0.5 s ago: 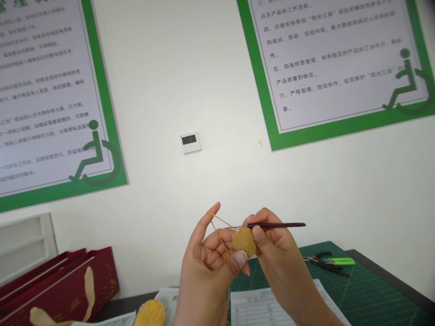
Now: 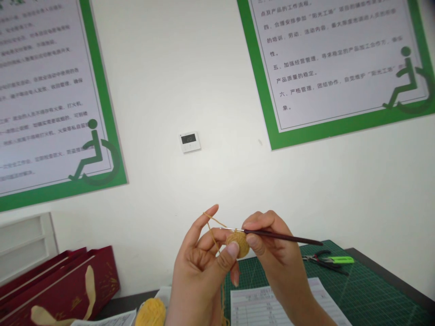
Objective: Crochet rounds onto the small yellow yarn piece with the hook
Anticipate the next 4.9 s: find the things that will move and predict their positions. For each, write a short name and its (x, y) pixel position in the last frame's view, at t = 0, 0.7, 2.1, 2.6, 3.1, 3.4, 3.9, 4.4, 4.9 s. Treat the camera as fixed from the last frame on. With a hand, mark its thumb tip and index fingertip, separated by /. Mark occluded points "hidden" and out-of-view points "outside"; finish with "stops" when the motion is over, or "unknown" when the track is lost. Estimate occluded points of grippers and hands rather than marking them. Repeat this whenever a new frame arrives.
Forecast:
small yellow crocheted round: (238, 244) (243, 248) (239, 243) (237, 248) (245, 252) (249, 250) (248, 254) (248, 253) (249, 264)
crochet hook with dark red handle: (273, 235) (278, 225) (330, 270) (290, 290) (289, 274) (296, 275) (284, 218) (282, 217) (266, 224)
left hand: (243, 239)/(216, 206) (247, 244)/(217, 207) (249, 239)/(214, 205) (248, 241)/(215, 206) (246, 244)/(216, 206) (249, 238)/(210, 204) (244, 241)/(214, 203) (249, 246)/(216, 204) (248, 254)/(225, 205)
right hand: (247, 235)/(248, 233) (267, 228)/(262, 231) (269, 249)/(262, 245) (256, 260)/(244, 255) (250, 256)/(251, 261) (263, 255)/(259, 252) (273, 217)/(265, 231) (274, 214)/(265, 229) (264, 213)/(262, 235)

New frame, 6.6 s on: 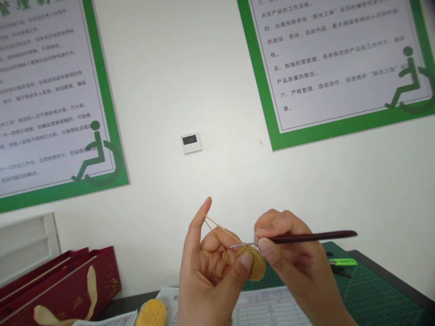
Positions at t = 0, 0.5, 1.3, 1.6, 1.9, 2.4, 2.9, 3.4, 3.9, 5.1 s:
small yellow crocheted round: (253, 264) (250, 272) (249, 258) (250, 257) (249, 255) (250, 256) (249, 253) (247, 255) (250, 258) (248, 261)
crochet hook with dark red handle: (295, 239) (284, 242) (277, 226) (289, 219) (304, 219) (317, 224) (333, 240) (299, 290) (322, 277) (315, 261)
left hand: (253, 247)/(208, 201) (246, 261)/(228, 207) (249, 245)/(219, 206) (251, 245)/(220, 207) (251, 243)/(221, 207) (251, 244)/(222, 208) (251, 242)/(223, 209) (253, 243)/(225, 212) (252, 244)/(227, 212) (247, 246)/(223, 214)
right hand: (261, 237)/(262, 242) (274, 245)/(265, 247) (265, 230)/(261, 233) (282, 222)/(272, 227) (284, 226)/(276, 229) (285, 231)/(279, 233) (280, 242)/(273, 243) (269, 267)/(254, 267) (275, 258)/(267, 255) (261, 250)/(259, 247)

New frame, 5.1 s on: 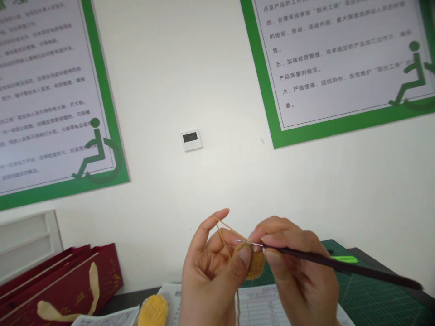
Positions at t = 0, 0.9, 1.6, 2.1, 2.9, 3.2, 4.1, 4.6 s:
small yellow crocheted round: (253, 261) (255, 259) (252, 258) (255, 279) (257, 261) (256, 259) (255, 261) (259, 263)
crochet hook with dark red handle: (325, 262) (284, 215) (285, 283) (284, 224) (290, 215) (309, 216) (305, 298) (313, 244)
left hand: (252, 245)/(226, 212) (253, 241)/(227, 207) (254, 243)/(227, 207) (255, 259)/(242, 211) (257, 242)/(229, 207) (257, 242)/(228, 209) (257, 247)/(232, 209) (257, 247)/(230, 209)
right hand: (266, 250)/(266, 247) (271, 211)/(270, 234) (261, 251)/(255, 264) (287, 216)/(279, 233) (283, 218)/(275, 226) (289, 224)/(280, 227) (274, 262)/(262, 273) (280, 244)/(277, 242)

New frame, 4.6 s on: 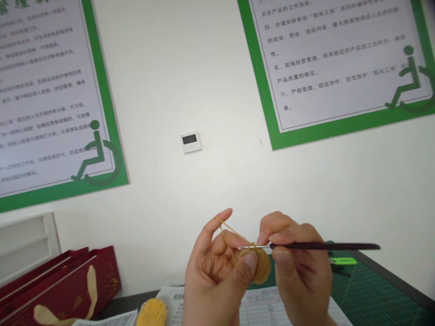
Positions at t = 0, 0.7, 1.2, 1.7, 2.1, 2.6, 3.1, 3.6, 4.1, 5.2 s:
small yellow crocheted round: (258, 265) (255, 261) (253, 264) (258, 276) (255, 280) (255, 264) (254, 264) (253, 262) (258, 269) (256, 265)
crochet hook with dark red handle: (309, 246) (306, 222) (267, 229) (324, 282) (276, 228) (289, 222) (310, 224) (312, 294) (304, 293) (267, 231)
left hand: (255, 249)/(230, 212) (250, 241)/(223, 208) (251, 245)/(224, 209) (258, 260)/(241, 216) (257, 263)/(240, 218) (255, 247)/(230, 213) (255, 246)/(233, 215) (258, 247)/(234, 217) (258, 249)/(237, 217) (254, 245)/(228, 209)
right hand: (277, 246)/(275, 244) (286, 224)/(276, 233) (258, 222)/(262, 245) (273, 267)/(269, 262) (278, 217)/(271, 237) (281, 224)/(271, 229) (285, 230)/(275, 234) (277, 271)/(264, 274) (280, 272)/(267, 273) (256, 222)/(260, 238)

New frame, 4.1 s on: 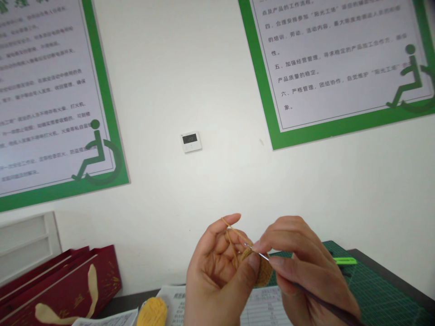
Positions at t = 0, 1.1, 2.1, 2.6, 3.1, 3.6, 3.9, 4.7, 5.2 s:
small yellow crocheted round: (259, 268) (257, 264) (258, 272) (254, 261) (252, 258) (252, 254) (252, 255) (252, 259) (255, 263)
crochet hook with dark red handle: (306, 292) (268, 230) (274, 227) (294, 217) (314, 229) (314, 291) (310, 292) (283, 283) (285, 218)
left hand: (259, 249)/(238, 216) (255, 244)/(229, 208) (258, 252)/(236, 212) (256, 245)/(231, 213) (257, 243)/(231, 212) (255, 242)/(232, 214) (255, 242)/(228, 213) (257, 245)/(220, 207) (255, 245)/(213, 202)
right hand: (281, 271)/(269, 272) (257, 221)/(261, 237) (271, 223)/(263, 235) (282, 222)/(273, 226) (281, 235)/(273, 237) (272, 256)/(266, 267) (272, 259)/(264, 265) (261, 251)/(257, 262) (275, 215)/(271, 234)

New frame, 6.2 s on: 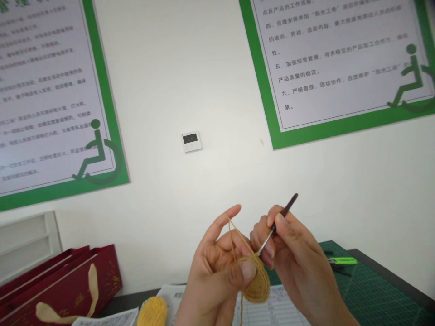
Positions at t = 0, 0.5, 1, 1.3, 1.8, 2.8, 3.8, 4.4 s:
small yellow crocheted round: (256, 279) (256, 257) (255, 253) (255, 251) (259, 258) (257, 256) (258, 254) (251, 250)
crochet hook with dark red handle: (277, 225) (288, 221) (316, 223) (344, 270) (312, 296) (327, 283) (320, 241) (331, 249)
left hand: (258, 259)/(238, 207) (255, 240)/(226, 205) (258, 239)/(226, 206) (257, 239)/(224, 206) (261, 244)/(225, 207) (257, 239)/(224, 209) (257, 240)/(219, 207) (253, 236)/(216, 205)
right hand: (278, 215)/(272, 235) (277, 225)/(269, 228) (288, 231)/(280, 232) (281, 253)/(271, 256) (281, 263)/(272, 267) (288, 261)/(277, 255) (280, 239)/(274, 237) (282, 241)/(273, 241)

